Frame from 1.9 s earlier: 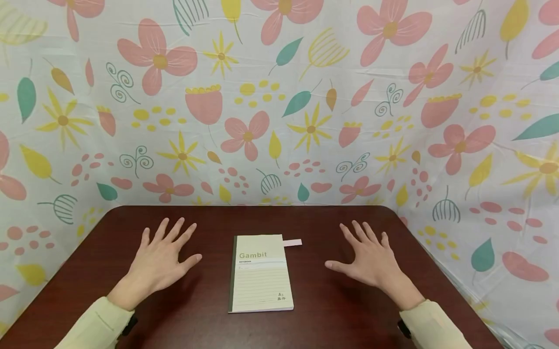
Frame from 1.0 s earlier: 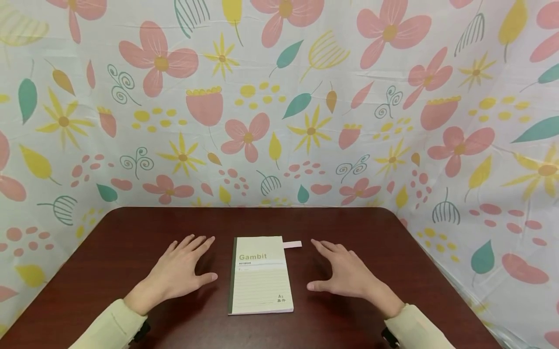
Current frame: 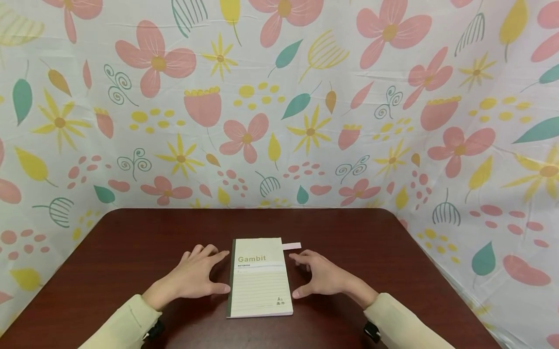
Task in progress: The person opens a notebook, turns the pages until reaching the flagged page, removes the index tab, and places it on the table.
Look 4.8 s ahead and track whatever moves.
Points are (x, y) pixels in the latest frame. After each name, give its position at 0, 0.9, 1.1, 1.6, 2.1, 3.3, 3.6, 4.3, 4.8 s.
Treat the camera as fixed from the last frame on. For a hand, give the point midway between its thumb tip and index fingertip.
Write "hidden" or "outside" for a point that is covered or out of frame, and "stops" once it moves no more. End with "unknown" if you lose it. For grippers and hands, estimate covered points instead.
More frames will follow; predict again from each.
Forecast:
left hand: (238, 270) (241, 274) (240, 275) (240, 274) (241, 275) (241, 275) (242, 275) (237, 264) (234, 249)
right hand: (299, 274) (296, 275) (295, 275) (295, 276) (296, 273) (293, 260) (287, 255) (272, 245) (259, 251)

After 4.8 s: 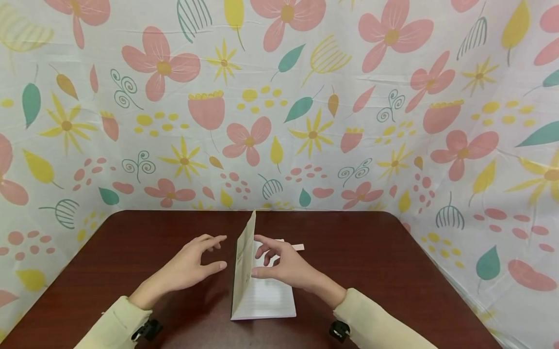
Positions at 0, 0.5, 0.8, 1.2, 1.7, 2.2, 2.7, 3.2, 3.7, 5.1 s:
cream Gambit notebook: (257, 276) (255, 277) (253, 277) (247, 276) (239, 276) (235, 276) stops
left hand: (236, 251) (233, 244) (231, 240) (226, 236) (213, 241) (203, 246) (199, 253) (194, 261) (192, 268) (192, 271)
right hand: (261, 253) (248, 260) (243, 268) (237, 273) (237, 282) (254, 282) (271, 279) (286, 281) stops

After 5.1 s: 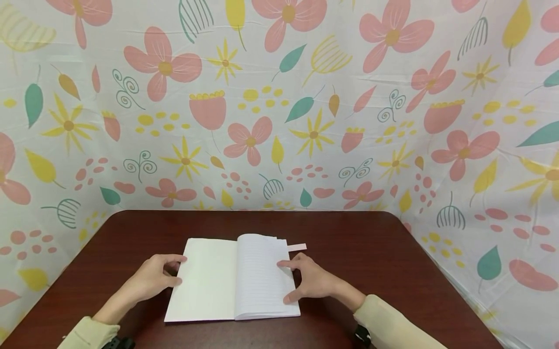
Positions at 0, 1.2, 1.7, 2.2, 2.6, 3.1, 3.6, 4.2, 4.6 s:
left hand: (194, 271) (193, 271) (193, 271) (193, 271) (193, 271) (193, 271) (193, 271) (190, 258) (193, 264)
right hand: (289, 282) (281, 279) (277, 268) (272, 263) (262, 261) (249, 262) (234, 264) (232, 278) (233, 282)

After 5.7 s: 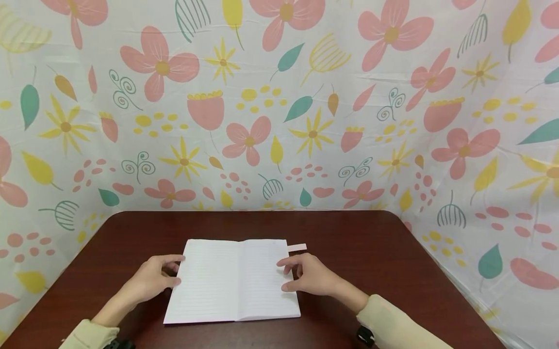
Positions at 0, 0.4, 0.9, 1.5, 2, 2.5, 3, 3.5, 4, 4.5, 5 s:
right hand: (288, 277) (298, 280) (298, 283) (299, 283) (298, 285) (296, 285) (294, 283) (291, 282) (288, 280) (281, 277) (278, 263)

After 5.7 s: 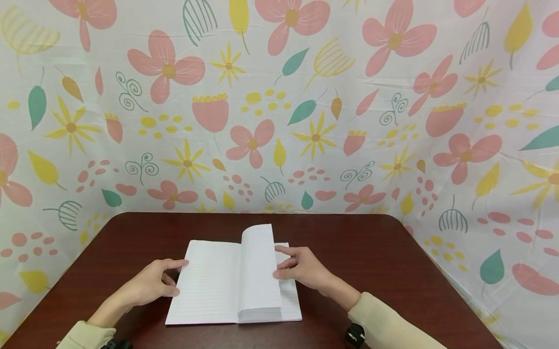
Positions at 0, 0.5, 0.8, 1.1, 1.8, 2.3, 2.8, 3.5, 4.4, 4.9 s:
right hand: (283, 260) (270, 256) (261, 256) (252, 256) (238, 259) (229, 264) (222, 269) (226, 286) (274, 286) (296, 285)

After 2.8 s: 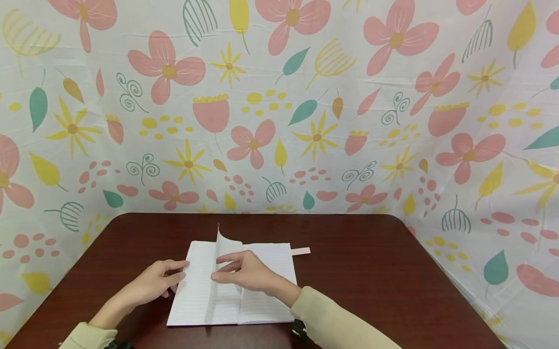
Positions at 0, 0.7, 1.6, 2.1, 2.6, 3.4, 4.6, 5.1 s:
right hand: (223, 270) (228, 287) (275, 286) (298, 286) (301, 289) (300, 285) (293, 284) (291, 281)

